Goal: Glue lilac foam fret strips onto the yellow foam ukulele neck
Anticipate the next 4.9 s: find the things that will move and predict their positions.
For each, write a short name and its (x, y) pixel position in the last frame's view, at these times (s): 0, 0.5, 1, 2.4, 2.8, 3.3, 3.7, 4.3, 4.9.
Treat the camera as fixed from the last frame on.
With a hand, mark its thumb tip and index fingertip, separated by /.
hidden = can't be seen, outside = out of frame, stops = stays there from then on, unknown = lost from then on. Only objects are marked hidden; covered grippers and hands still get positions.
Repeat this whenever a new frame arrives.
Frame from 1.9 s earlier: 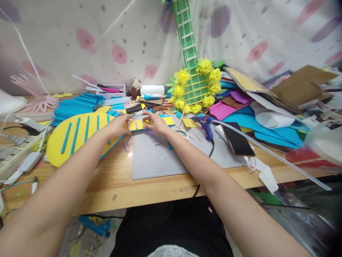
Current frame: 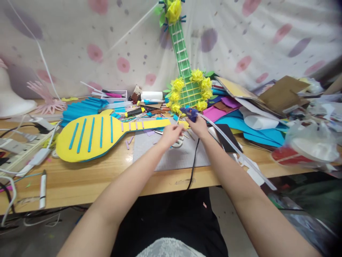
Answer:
blue hot glue gun: (191, 114) hidden hidden (172, 127) (170, 129) stops
lilac foam fret strip: (177, 123) hidden hidden (149, 131) stops

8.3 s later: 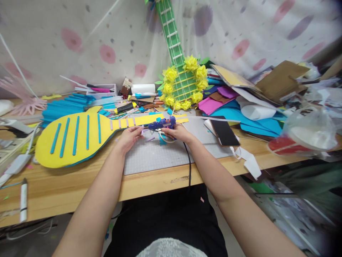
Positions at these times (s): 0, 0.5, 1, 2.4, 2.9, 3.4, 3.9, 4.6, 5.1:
blue hot glue gun: (163, 125) (165, 122) (165, 124) (196, 117) stops
lilac foam fret strip: (142, 130) (143, 131) (143, 131) (139, 128) (139, 127) (135, 125) (133, 124) (143, 116) (141, 120)
left hand: (144, 128)/(144, 129) (145, 129)/(145, 130) (144, 129)/(144, 130) (139, 125)/(139, 126) (139, 123)/(139, 124) (134, 122)/(136, 124) (134, 123)/(135, 121) (106, 119)/(108, 120) (104, 119)/(107, 120)
right hand: (161, 129)/(167, 133) (162, 128)/(166, 132) (163, 128)/(167, 132) (190, 120)/(193, 122) (190, 131)/(197, 128) (133, 133)/(137, 118) (131, 130)/(139, 118) (145, 122)/(139, 111) (143, 122)/(136, 114)

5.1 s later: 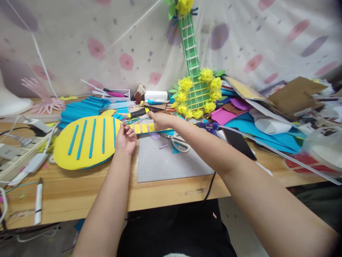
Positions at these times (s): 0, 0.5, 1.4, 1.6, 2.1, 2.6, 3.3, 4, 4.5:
left hand: (121, 123)/(124, 124) (123, 123)/(126, 125) (122, 123)/(125, 125) (121, 123)/(124, 125) (121, 123)/(124, 125) (122, 124)/(124, 125) (121, 119)/(123, 122) (132, 148)/(128, 147) (140, 139)/(137, 138)
right hand: (157, 128)/(150, 120) (156, 128)/(149, 121) (157, 128)/(149, 121) (156, 130)/(154, 118) (155, 130)/(157, 123) (155, 130)/(155, 124) (155, 129)/(155, 125) (184, 131)/(184, 131) (209, 137)/(215, 136)

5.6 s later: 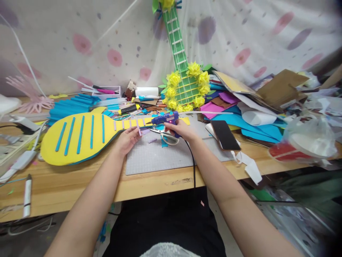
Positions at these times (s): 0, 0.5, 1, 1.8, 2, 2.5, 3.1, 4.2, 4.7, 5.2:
blue hot glue gun: (167, 120) (160, 127) (160, 128) (160, 128) (160, 128) (161, 127) (163, 124) (162, 127) stops
right hand: (165, 124)/(167, 131) (158, 132)/(163, 138) (157, 133)/(164, 138) (159, 133)/(165, 137) (158, 134)/(164, 137) (159, 132)/(163, 134) (159, 129)/(163, 132) (159, 133)/(164, 134) (159, 134)/(162, 135) (159, 136)/(161, 136)

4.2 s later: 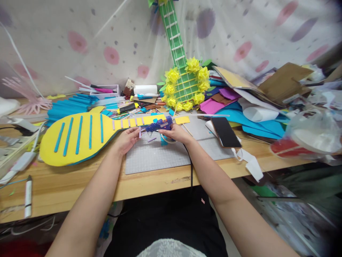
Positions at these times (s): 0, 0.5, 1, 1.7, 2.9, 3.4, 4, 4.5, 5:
blue hot glue gun: (160, 126) (160, 127) (159, 128) (196, 114) (196, 119) stops
lilac foam fret strip: (140, 132) (140, 132) (139, 132) (136, 128) (144, 118) (145, 118) (149, 111) (150, 118) (149, 119)
left hand: (141, 130)/(141, 129) (141, 129)/(141, 128) (140, 129)/(140, 128) (134, 127)/(135, 126) (142, 117)/(144, 116) (146, 119)/(148, 114) (136, 118)/(139, 118) (109, 116)/(112, 117) (107, 113)/(112, 117)
right hand: (158, 131)/(163, 133) (158, 133)/(161, 133) (158, 135)/(160, 135) (190, 118)/(193, 119) (162, 123)/(167, 118) (145, 124)/(149, 112) (148, 118)/(150, 107) (153, 120)/(146, 114) (150, 121)/(145, 115)

